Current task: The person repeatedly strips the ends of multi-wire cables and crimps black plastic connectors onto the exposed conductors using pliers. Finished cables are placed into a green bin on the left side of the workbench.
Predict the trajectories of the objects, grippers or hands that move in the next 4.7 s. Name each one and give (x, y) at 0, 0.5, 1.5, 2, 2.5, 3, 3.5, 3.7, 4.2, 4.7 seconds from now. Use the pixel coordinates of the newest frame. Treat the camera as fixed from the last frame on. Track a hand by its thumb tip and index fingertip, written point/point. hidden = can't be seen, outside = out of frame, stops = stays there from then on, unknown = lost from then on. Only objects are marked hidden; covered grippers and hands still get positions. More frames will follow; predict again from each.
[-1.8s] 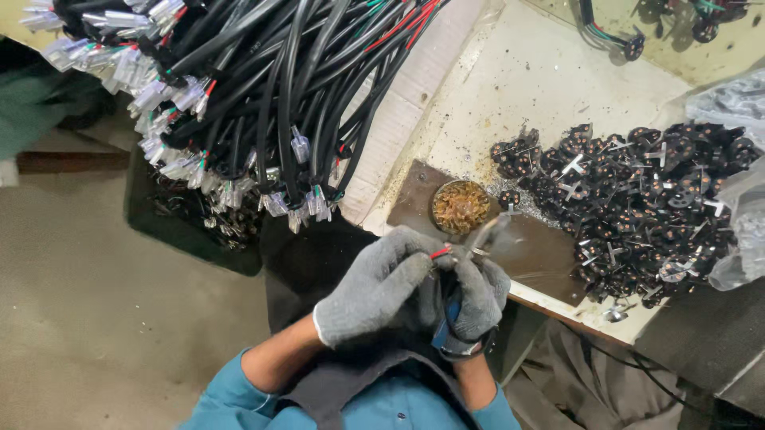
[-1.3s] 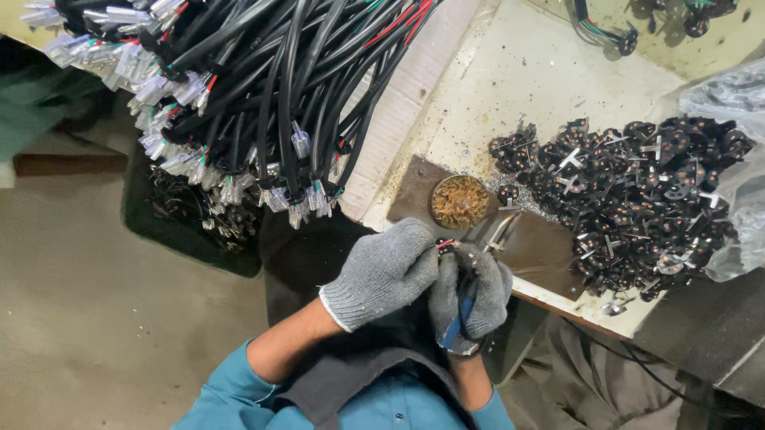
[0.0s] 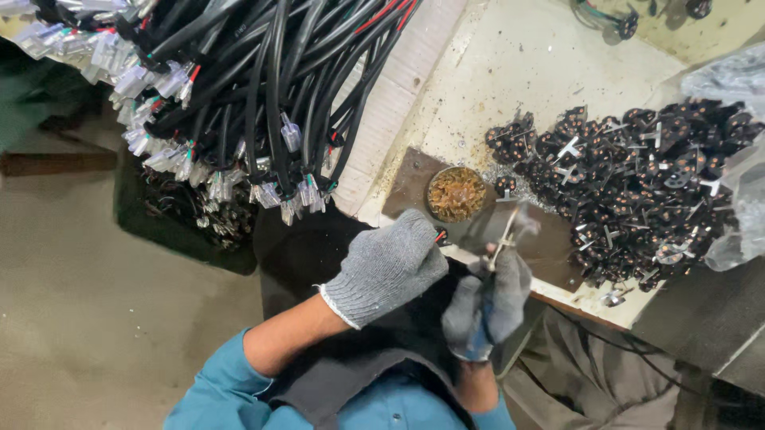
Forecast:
blue-handled soldering iron: (490, 281) (479, 309) (518, 299) (512, 297) (516, 297) (493, 304) (516, 290) (511, 293) (513, 293) (669, 365)
left hand: (440, 252)/(423, 244) (444, 247)/(427, 241) (445, 250)/(429, 243) (447, 250)/(433, 242) (446, 249)/(434, 237) (448, 249)/(432, 238) (444, 248)/(432, 235) (447, 249)/(433, 235) stops
right hand: (476, 272)/(487, 256) (471, 290)/(472, 277) (503, 291)/(496, 270) (491, 288)/(488, 269) (483, 277)/(480, 267) (470, 279)/(468, 270) (496, 288)/(490, 265) (486, 287)/(483, 266) (485, 283)/(481, 265) (597, 280)/(599, 271)

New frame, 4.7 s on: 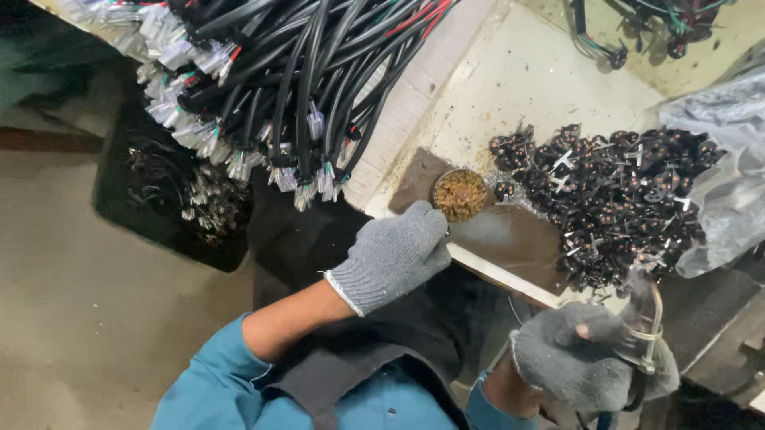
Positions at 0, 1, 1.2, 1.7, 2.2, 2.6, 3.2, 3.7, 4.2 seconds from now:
blue-handled soldering iron: (639, 370) (481, 266) (539, 250) (558, 195) (541, 211) (531, 226) (529, 305) (490, 279) (508, 276)
black cable with red and green wires: (443, 234) (424, 213) (416, 214) (416, 211) (409, 212) (407, 214) (410, 217) (410, 219) (406, 223)
round black connector: (447, 232) (431, 210) (423, 211) (423, 211) (417, 213) (415, 214) (418, 215) stops
heap of black connectors: (619, 203) (619, 203) (619, 203) (645, 213) (630, 220) (615, 222) (594, 215) stops
left hand: (447, 247)/(436, 235) (425, 220)/(414, 217) (419, 223)/(408, 220) (418, 222)/(407, 219) (411, 222)/(399, 221) (410, 224)/(399, 222) (411, 226)/(400, 225) (415, 226)/(401, 224) (410, 229)/(399, 224)
right hand: (576, 290)/(580, 281) (462, 240)/(484, 230) (515, 206)/(533, 183) (541, 169)/(557, 136) (529, 179)/(554, 148) (532, 201)/(556, 180) (516, 262)/(527, 260) (477, 246)/(487, 232) (491, 259)/(497, 256)

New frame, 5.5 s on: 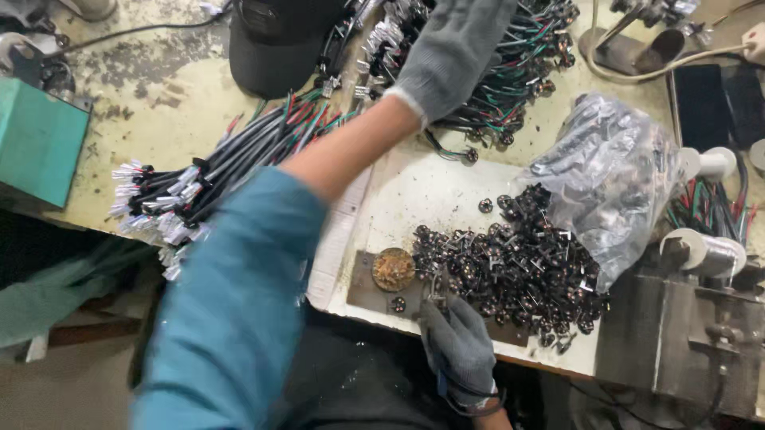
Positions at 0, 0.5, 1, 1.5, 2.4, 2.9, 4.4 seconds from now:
blue-handled soldering iron: (435, 340) (488, 357) (481, 338) (449, 365) (468, 350) (471, 350) (484, 372)
black cable with red and green wires: hidden (264, 182) (359, 297) (408, 353) (409, 348) (408, 352) (378, 329)
left hand: (487, 76)/(493, 4) (291, 205)/(270, 190) (342, 314)/(349, 298) (398, 362)/(398, 354) (400, 352)/(406, 353) (392, 342)/(398, 352) (392, 323)/(383, 317)
right hand: (431, 321)/(429, 310) (453, 346)/(447, 344) (444, 340)/(451, 322) (426, 359)/(445, 332) (428, 361)/(456, 324) (428, 368)/(456, 330) (476, 355)/(482, 337)

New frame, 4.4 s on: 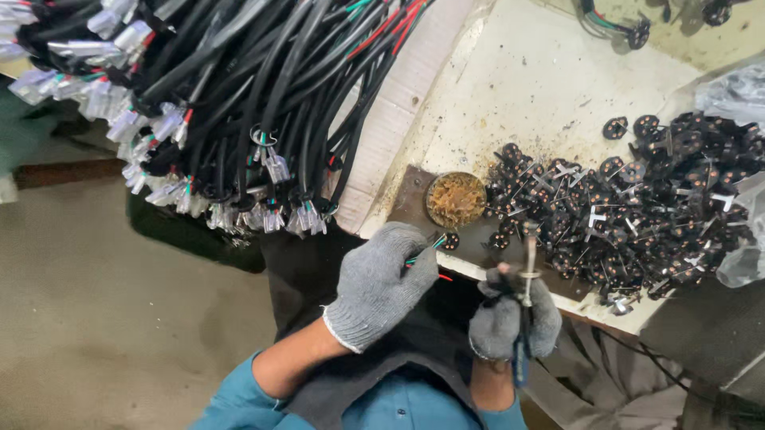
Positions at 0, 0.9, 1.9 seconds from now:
blue-handled soldering iron: (525, 311) (494, 326) (508, 326)
black cable with red and green wires: (418, 257) (435, 264) (436, 270)
left hand: (438, 254)/(426, 243) (452, 268)/(437, 256) (456, 275)/(438, 260)
right hand: (521, 294)/(530, 270) (475, 318)/(482, 300) (487, 304)/(493, 292)

